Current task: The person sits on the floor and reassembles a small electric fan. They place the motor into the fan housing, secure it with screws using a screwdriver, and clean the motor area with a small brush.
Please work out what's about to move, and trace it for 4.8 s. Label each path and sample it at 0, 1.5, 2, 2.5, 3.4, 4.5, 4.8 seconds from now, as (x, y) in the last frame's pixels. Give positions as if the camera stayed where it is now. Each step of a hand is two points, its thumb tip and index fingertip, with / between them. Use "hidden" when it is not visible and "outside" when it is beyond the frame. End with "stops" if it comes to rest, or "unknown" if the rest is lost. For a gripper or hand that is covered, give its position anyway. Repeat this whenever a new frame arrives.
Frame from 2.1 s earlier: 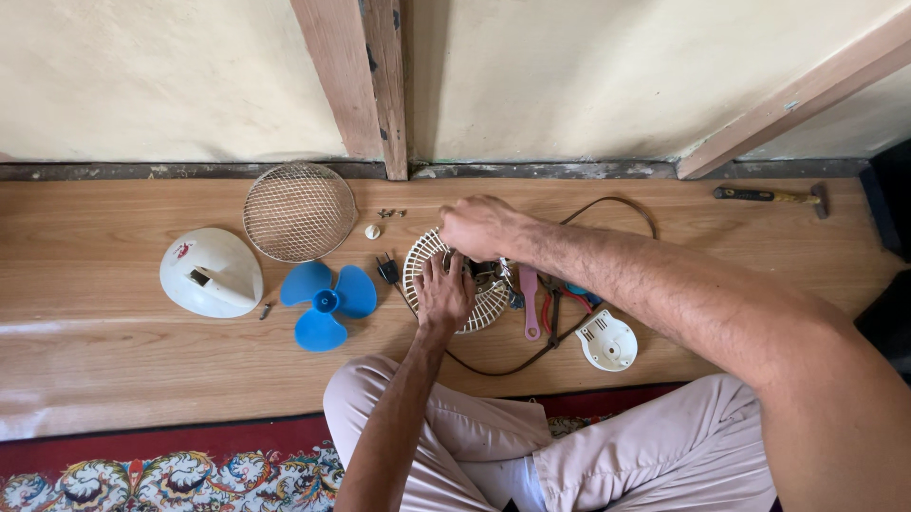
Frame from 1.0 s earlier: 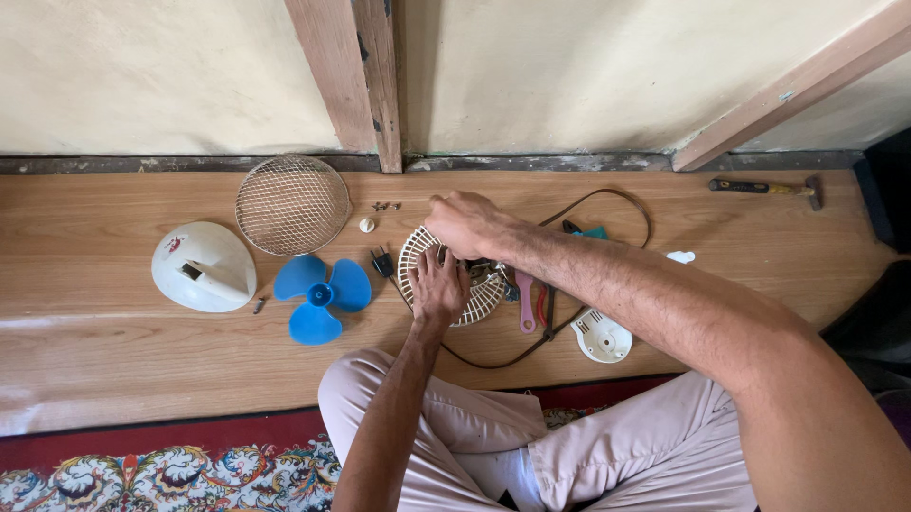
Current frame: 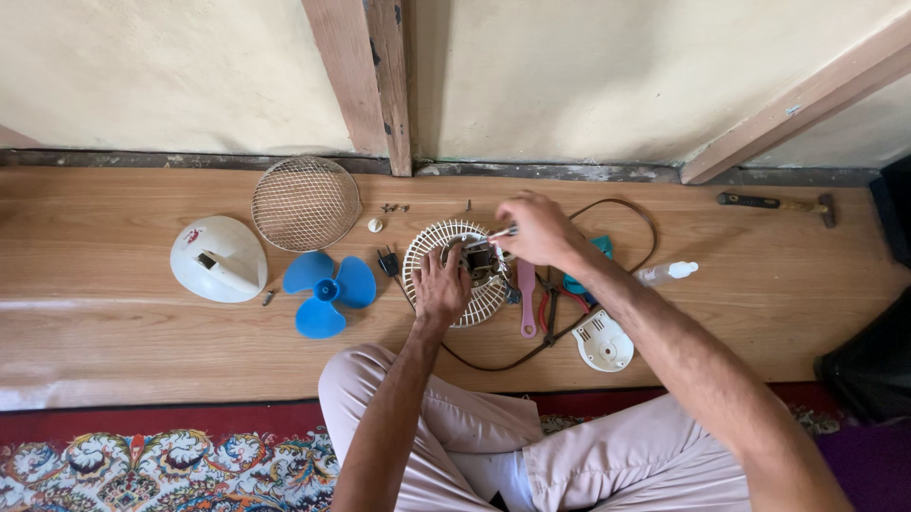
red-handled screwdriver: (495, 236) (543, 198) (536, 192) (527, 181) (480, 182) (600, 218) (632, 238)
long metal screw: (468, 205) hidden hidden (484, 195) (460, 200) (525, 226) hidden
left hand: (461, 270)/(456, 247) (470, 211)/(463, 209) (477, 208)/(471, 209) (480, 213)/(477, 209) (464, 218)/(460, 211) (521, 243)/(518, 235) (573, 259)/(567, 253)
right hand: (498, 244)/(502, 224) (562, 219)/(546, 219) (559, 215)/(541, 216) (521, 211)/(514, 210) (478, 207)/(476, 212) (574, 239)/(580, 245) (608, 257)/(612, 255)

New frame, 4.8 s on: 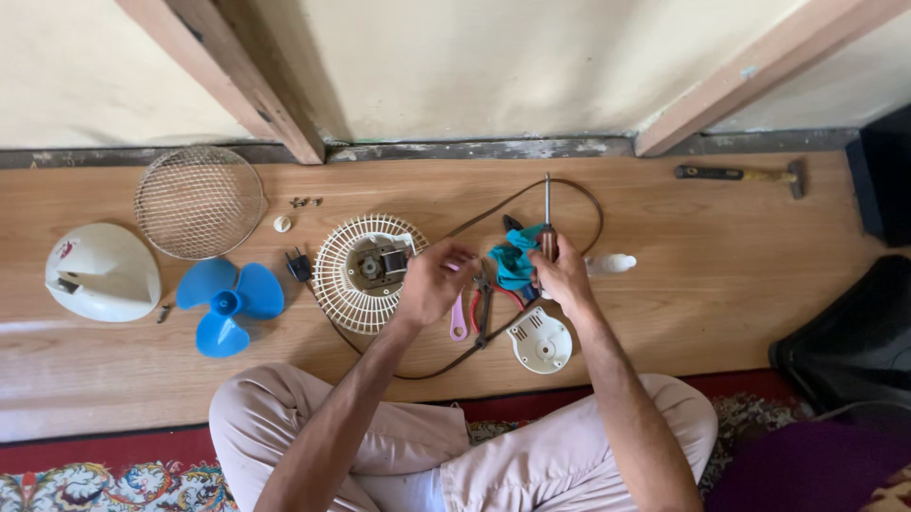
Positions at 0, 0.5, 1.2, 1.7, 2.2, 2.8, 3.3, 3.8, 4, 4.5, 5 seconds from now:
red-handled screwdriver: (548, 235) (550, 237) (548, 235) (563, 219) stops
teal cloth: (514, 257) (531, 249) (526, 266) (552, 284) (567, 328) (567, 341) (541, 346) (545, 367) (538, 369) (528, 326) (487, 352)
left hand: (474, 263)/(471, 255) (517, 285)/(517, 275) (516, 258)/(516, 252) (542, 271)/(541, 258) (569, 315)/(563, 274) (564, 303)/(544, 298) (549, 286)/(562, 295) (544, 335)/(531, 324) (542, 334)/(526, 329) (535, 299)/(520, 297) (497, 256)/(507, 287)
right hand: (530, 251)/(536, 248) (541, 253)/(554, 237) (541, 260)/(556, 234) (551, 276)/(545, 251) (577, 299)/(559, 285) (586, 307)/(582, 279) (563, 335)/(571, 314) (554, 302)/(556, 294) (552, 302)/(553, 304) (551, 281)/(540, 291) (565, 290)/(572, 278)

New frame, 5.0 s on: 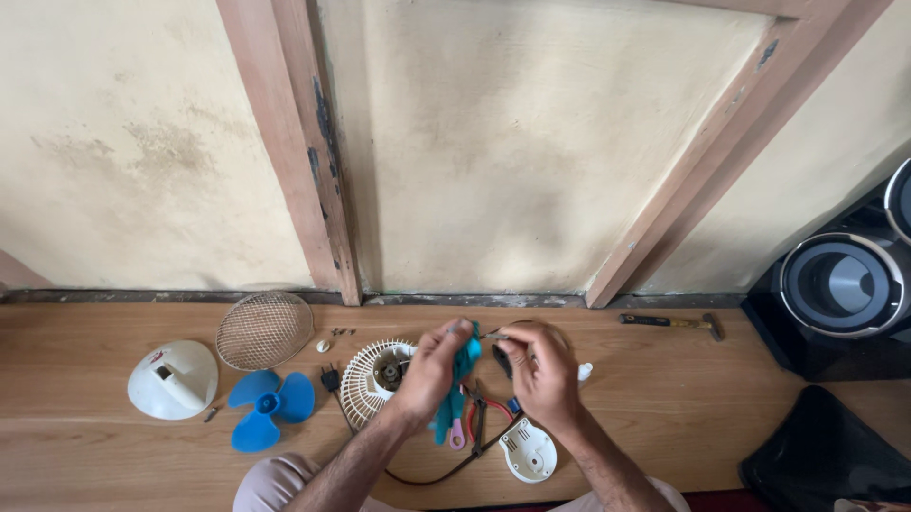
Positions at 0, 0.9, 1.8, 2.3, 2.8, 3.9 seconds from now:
teal cloth: (458, 377) (414, 359) (348, 389) (352, 398) stops
long metal screw: (488, 336) (459, 349) hidden hidden hidden hidden
left hand: (465, 325)/(472, 348) (411, 331)/(418, 349) (370, 382)/(356, 376) (374, 382)/(361, 376) stops
right hand: (503, 337)/(505, 329) (468, 353)/(467, 349) (390, 381)/(387, 376) (399, 383)/(397, 379) (405, 381)/(398, 379) (412, 379)/(411, 382)

